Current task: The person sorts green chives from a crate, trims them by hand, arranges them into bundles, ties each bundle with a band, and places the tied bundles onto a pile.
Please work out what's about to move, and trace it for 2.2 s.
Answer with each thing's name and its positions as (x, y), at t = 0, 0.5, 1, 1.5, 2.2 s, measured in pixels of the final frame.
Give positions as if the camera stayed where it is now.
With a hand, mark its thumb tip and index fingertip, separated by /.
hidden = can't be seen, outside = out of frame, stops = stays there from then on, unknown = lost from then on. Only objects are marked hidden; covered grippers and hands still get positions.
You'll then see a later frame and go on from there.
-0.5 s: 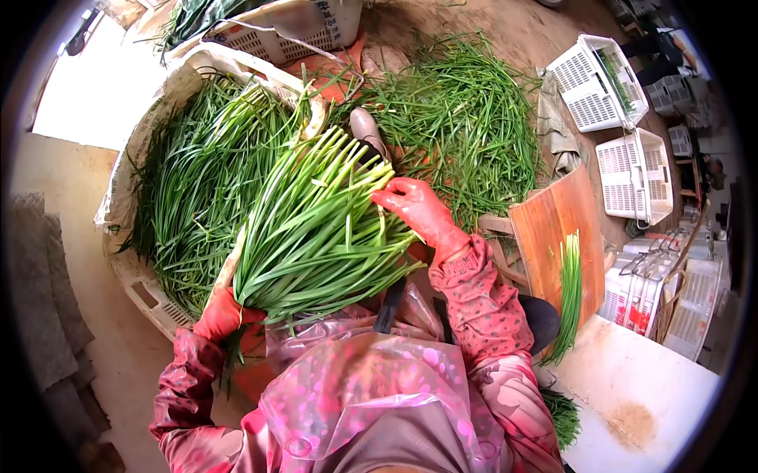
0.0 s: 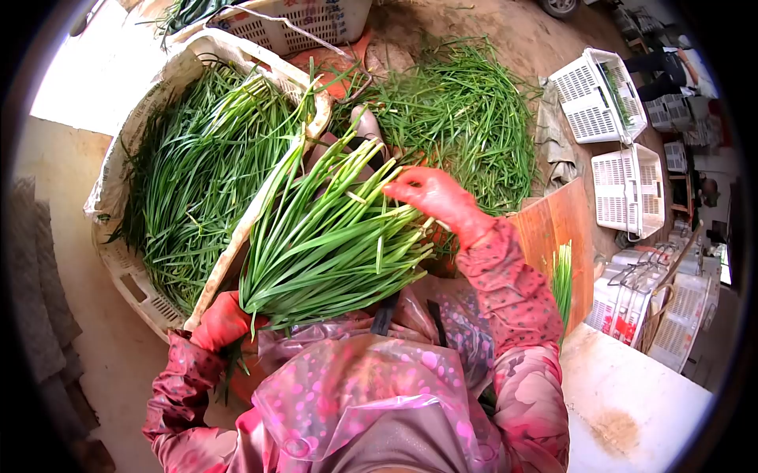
large bunch of green chives: (326, 246) (334, 250) (338, 248) (340, 252) (338, 274)
right hand: (394, 190)/(402, 190) (389, 151)/(383, 118) (404, 135)/(411, 116) (431, 153)/(429, 147) (358, 209)/(374, 219)

